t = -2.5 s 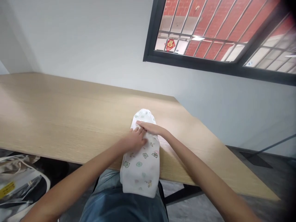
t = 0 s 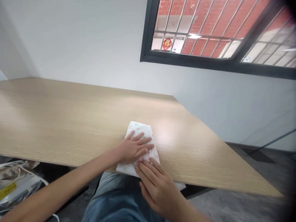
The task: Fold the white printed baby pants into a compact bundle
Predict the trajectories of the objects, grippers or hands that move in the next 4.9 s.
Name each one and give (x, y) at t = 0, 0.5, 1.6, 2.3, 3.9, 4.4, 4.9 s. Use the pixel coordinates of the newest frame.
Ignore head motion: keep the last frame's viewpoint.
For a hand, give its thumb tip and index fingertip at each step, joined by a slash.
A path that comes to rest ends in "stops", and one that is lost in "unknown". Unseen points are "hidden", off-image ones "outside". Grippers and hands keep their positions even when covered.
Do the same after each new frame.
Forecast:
white printed baby pants: (139, 148) (138, 151) (142, 148) (145, 149) hidden hidden (171, 143)
left hand: (147, 151)/(154, 146) (142, 125)/(143, 118) (139, 141)/(141, 129) (142, 133)/(141, 137) unknown
right hand: (143, 181)/(134, 170) (144, 179)/(136, 179) (149, 142)/(144, 130) (153, 172)/(146, 171) unknown

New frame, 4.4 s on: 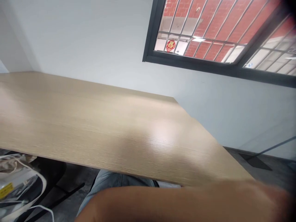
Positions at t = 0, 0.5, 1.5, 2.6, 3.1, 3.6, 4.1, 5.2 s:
white printed baby pants: hidden (168, 144) (136, 131) (138, 131) (139, 131) (118, 142) (132, 145) (130, 143)

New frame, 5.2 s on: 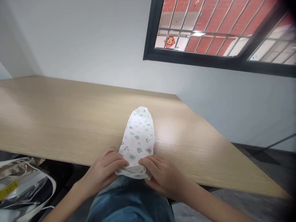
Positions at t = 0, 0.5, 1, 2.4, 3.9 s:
white printed baby pants: (138, 143) (138, 167) (137, 154) (142, 146) (137, 147)
left hand: (120, 165)/(129, 164) (130, 169)/(132, 166) (141, 130)/(145, 126) (130, 136)/(127, 143) (133, 143)/(132, 145)
right hand: (146, 174)/(137, 166) (156, 179)/(145, 167) (146, 141)/(139, 140) (152, 139)/(153, 145) (145, 144)/(143, 143)

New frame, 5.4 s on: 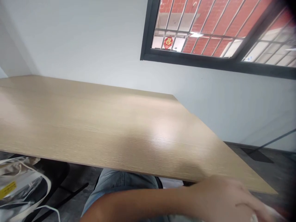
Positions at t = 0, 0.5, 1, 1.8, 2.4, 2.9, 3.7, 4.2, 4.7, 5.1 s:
white printed baby pants: hidden (232, 172) (142, 137) (138, 130) (142, 133) (141, 131) (125, 141) (131, 145) (143, 152) (142, 150)
left hand: (237, 199)/outside (216, 135)/(219, 127) (118, 115)/(125, 115) unknown

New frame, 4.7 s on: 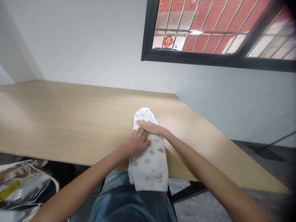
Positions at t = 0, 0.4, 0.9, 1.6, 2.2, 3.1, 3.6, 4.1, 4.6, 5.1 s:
white printed baby pants: (149, 153) (148, 150) (149, 144) (143, 156) (142, 152) (141, 160) (144, 145) (143, 147) (145, 147) (137, 149)
left hand: (150, 142)/(150, 133) (126, 183)/(149, 170) (140, 161)/(145, 159) (138, 128)/(136, 131) (155, 141)/(159, 138) (124, 190)/(136, 163) (129, 138)/(128, 141) (133, 145)/(132, 136) (140, 135)/(137, 140) (132, 149)/(129, 153)
right hand: (140, 123)/(135, 121) (139, 123)/(136, 123) (163, 174)/(149, 157) (156, 135)/(150, 130) (128, 197)/(130, 168) (157, 189)/(146, 167) (152, 137)/(152, 131) (160, 145)/(155, 137) (155, 161)/(149, 163) (148, 143)/(148, 151)

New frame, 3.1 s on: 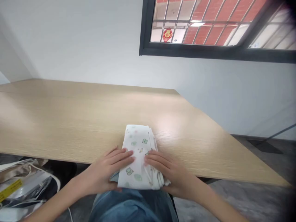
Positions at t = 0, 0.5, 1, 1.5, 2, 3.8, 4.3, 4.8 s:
white printed baby pants: (140, 157) (142, 141) (142, 144) (144, 143) (136, 145) hidden (239, 194) (151, 150)
left hand: (123, 187)/(135, 159) (127, 135)/(126, 138) (132, 142)/(130, 132) (138, 132)/(135, 136) (131, 146)/(128, 150) unknown
right hand: (156, 185)/(145, 163) (151, 133)/(151, 128) (159, 141)/(154, 134) (153, 157)/(148, 159) (147, 140)/(147, 147) unknown

